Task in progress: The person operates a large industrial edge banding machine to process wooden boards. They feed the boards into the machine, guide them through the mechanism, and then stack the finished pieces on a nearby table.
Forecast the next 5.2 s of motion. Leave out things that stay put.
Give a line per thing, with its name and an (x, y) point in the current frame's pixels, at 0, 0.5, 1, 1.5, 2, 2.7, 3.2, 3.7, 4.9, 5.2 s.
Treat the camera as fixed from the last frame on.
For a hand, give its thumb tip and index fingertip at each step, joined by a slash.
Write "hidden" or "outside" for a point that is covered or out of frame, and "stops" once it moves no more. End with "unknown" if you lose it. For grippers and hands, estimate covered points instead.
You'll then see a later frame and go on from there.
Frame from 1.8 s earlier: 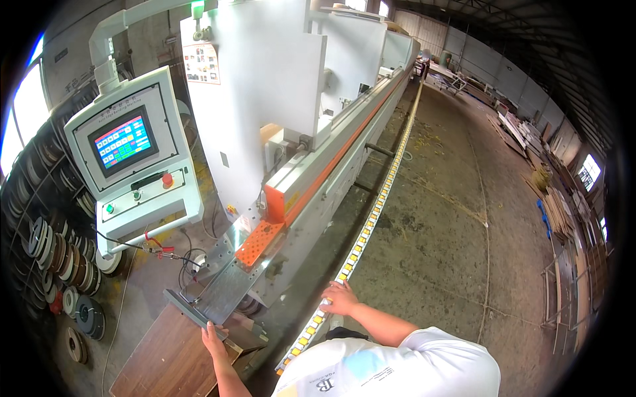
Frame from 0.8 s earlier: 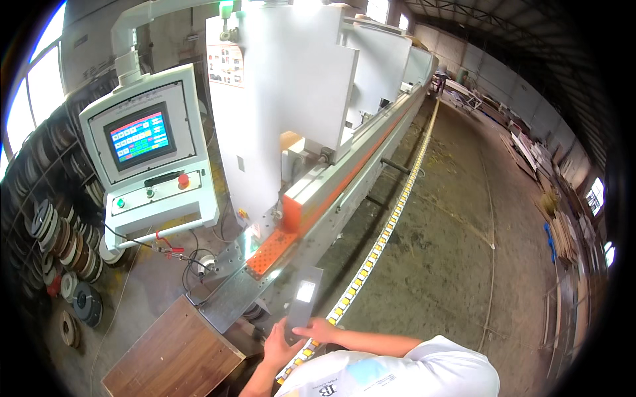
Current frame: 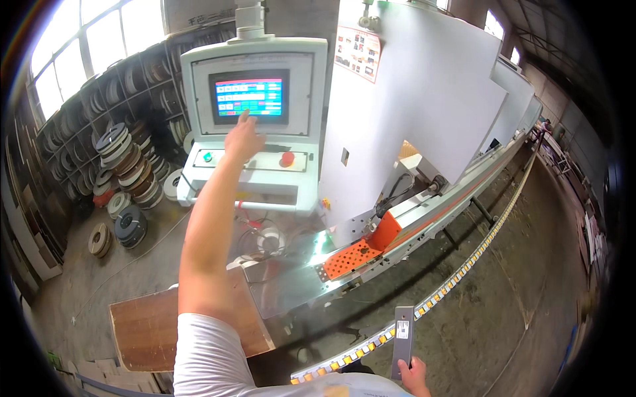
short gray board: (402, 340) (400, 350) (363, 325) (342, 303) (356, 287) (402, 263) (435, 262) (435, 262) hidden hidden
left hand: (260, 137)/(253, 120) (273, 124)/(267, 114) (354, 349)/(353, 337) (342, 315)/(330, 303) (355, 302)/(338, 289) (396, 274)/(379, 265) (393, 334)/(394, 329) outside outside outside
right hand: (400, 363)/(404, 364) (399, 373)/(404, 376) (372, 344)/(372, 346) (350, 321)/(352, 325) (362, 308)/(366, 315) (402, 281)/(403, 287) (419, 297)/(414, 296) outside (184, 395)/(178, 383) (183, 396)/(181, 391)

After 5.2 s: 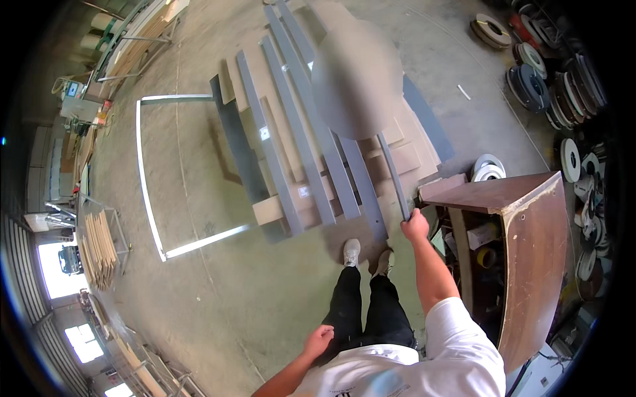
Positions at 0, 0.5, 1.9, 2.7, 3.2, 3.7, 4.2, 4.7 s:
long gray strip: (383, 144) (341, 141) outside outside outside outside outside hidden
left hand: (332, 332)/(332, 328) (361, 226)/(370, 231) outside/(465, 393) outside/(488, 395) outside outside outside outside
right hand: (405, 222)/(412, 217) (381, 281)/(406, 268) outside outside outside outside outside outside

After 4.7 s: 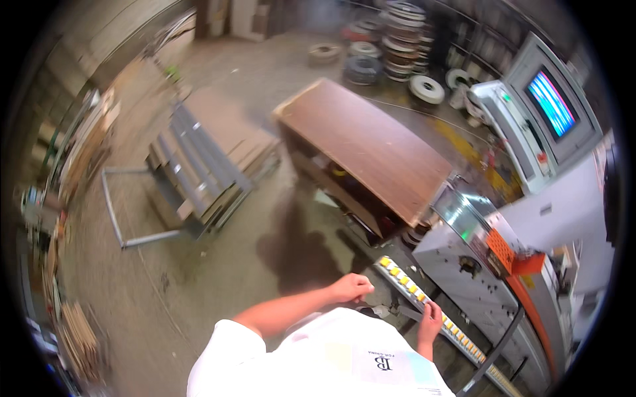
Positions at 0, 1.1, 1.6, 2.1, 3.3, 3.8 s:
long gray strip: (214, 149) (214, 149) (223, 167) (206, 160) (381, 263) (443, 286)
left hand: (373, 288)/(368, 294) (263, 302)/(265, 303) (248, 300)/(251, 303) (234, 187)/(239, 191) (377, 212)/(379, 215) (445, 263)/(442, 261)
right hand: (427, 308)/(429, 305) (266, 201)/(272, 202) (255, 196)/(258, 199) (304, 263)/(316, 269) (353, 374)/(352, 378) (365, 368)/(352, 371)

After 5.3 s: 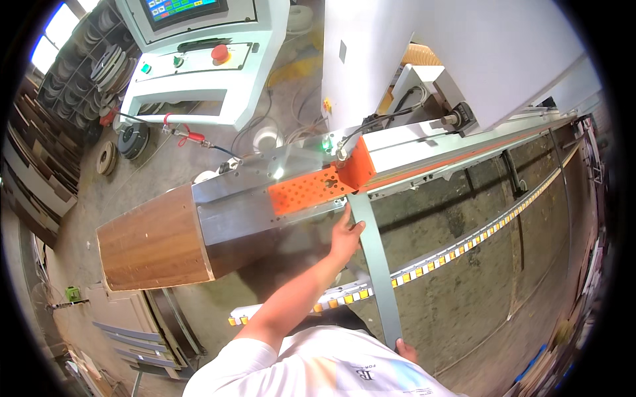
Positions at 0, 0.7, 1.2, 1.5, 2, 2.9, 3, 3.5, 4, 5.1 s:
long gray strip: (378, 266) (550, 216) stops
long gray strip: (129, 333) (129, 333) (129, 333) (129, 333) (130, 335) (152, 350) (158, 352) (185, 354) (279, 306) (338, 274)
left hand: (363, 225)/(347, 205) (260, 285)/(265, 276) (193, 338)/(194, 337) (175, 334)/(175, 337) (164, 330)/(160, 334) (170, 335)/(172, 330) (163, 334)/(166, 328) (205, 344)/(211, 338) (228, 265)/(234, 258) (326, 237)/(310, 215)
right hand: (399, 342)/(394, 351) (377, 303)/(381, 303) (264, 346)/(270, 344) (259, 344)/(268, 341) (240, 355)/(249, 348) (209, 349)/(221, 345) (223, 355)/(236, 351) (250, 353)/(268, 349) (378, 341)/(388, 339) (370, 348)/(367, 353)

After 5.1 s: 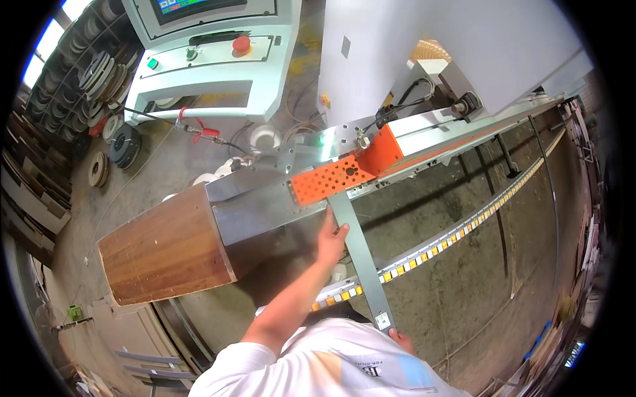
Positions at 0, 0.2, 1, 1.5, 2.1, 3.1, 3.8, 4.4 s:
long gray strip: (362, 260) (367, 255) (420, 244) (453, 240) hidden hidden hidden hidden
left hand: (345, 225)/(326, 206) (352, 224)/(332, 205) (393, 207)/(385, 191) (335, 319)/(337, 316) (238, 358)/(240, 356) (177, 362)/(180, 362) (181, 362)/(186, 363) (223, 365)/(225, 356)
right hand: (392, 332)/(389, 338) (396, 331)/(391, 338) (438, 295)/(437, 301) (378, 287)/(378, 285) (293, 341)/(297, 335) (273, 355)/(279, 350) (270, 354)/(278, 347) (197, 365)/(195, 350)

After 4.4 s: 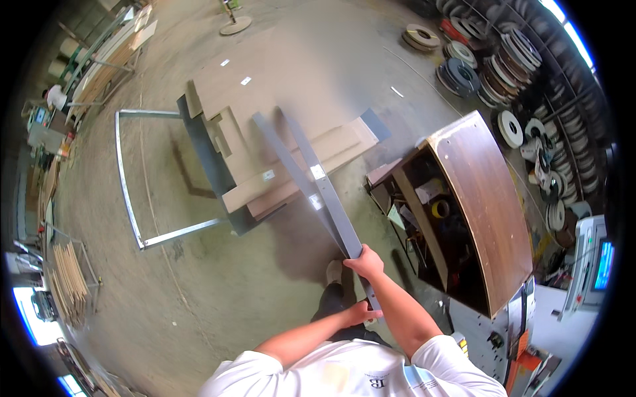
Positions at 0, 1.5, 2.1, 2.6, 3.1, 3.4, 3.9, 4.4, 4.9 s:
pair of long gray strips: (323, 198) (471, 372) (481, 376) (483, 373) (478, 376) (479, 378) (463, 385) (471, 378) (481, 375)
left hand: (379, 311)/(379, 302) (470, 375)/(468, 366) (487, 356)/(495, 342) (492, 356)/(500, 341) (493, 362)/(499, 347) (491, 361)/(500, 346) (494, 362)/(494, 359) (490, 360)/(489, 356) (494, 355)/(501, 340)
right hand: (347, 263)/(361, 251) outside/(397, 396) outside outside outside outside outside outside outside

